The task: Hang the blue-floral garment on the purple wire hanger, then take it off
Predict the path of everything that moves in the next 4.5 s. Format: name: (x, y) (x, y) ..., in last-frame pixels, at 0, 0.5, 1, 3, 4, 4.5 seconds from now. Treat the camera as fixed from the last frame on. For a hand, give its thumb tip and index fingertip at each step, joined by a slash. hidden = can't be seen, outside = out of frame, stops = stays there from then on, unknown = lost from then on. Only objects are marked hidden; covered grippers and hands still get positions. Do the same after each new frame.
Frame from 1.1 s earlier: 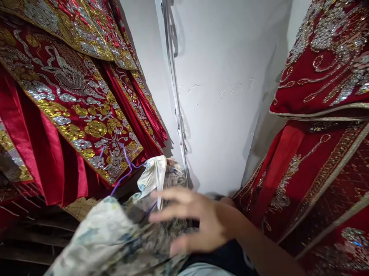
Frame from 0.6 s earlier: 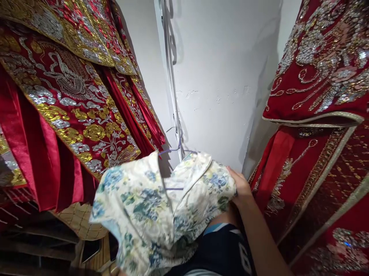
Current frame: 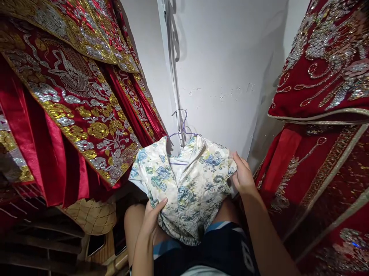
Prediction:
blue-floral garment: (183, 188) (180, 184) (180, 179) (193, 190) (204, 196) (177, 192)
left hand: (167, 198)/(163, 187) (183, 201)/(176, 190) (189, 199)/(189, 196) (163, 180)/(164, 183) (187, 219)/(180, 224) (154, 180)/(152, 185)
right hand: (232, 153)/(228, 155) (189, 187)/(196, 197) (186, 192)/(185, 201) (202, 186)/(203, 194) (215, 172)/(208, 167) (197, 155)/(194, 155)

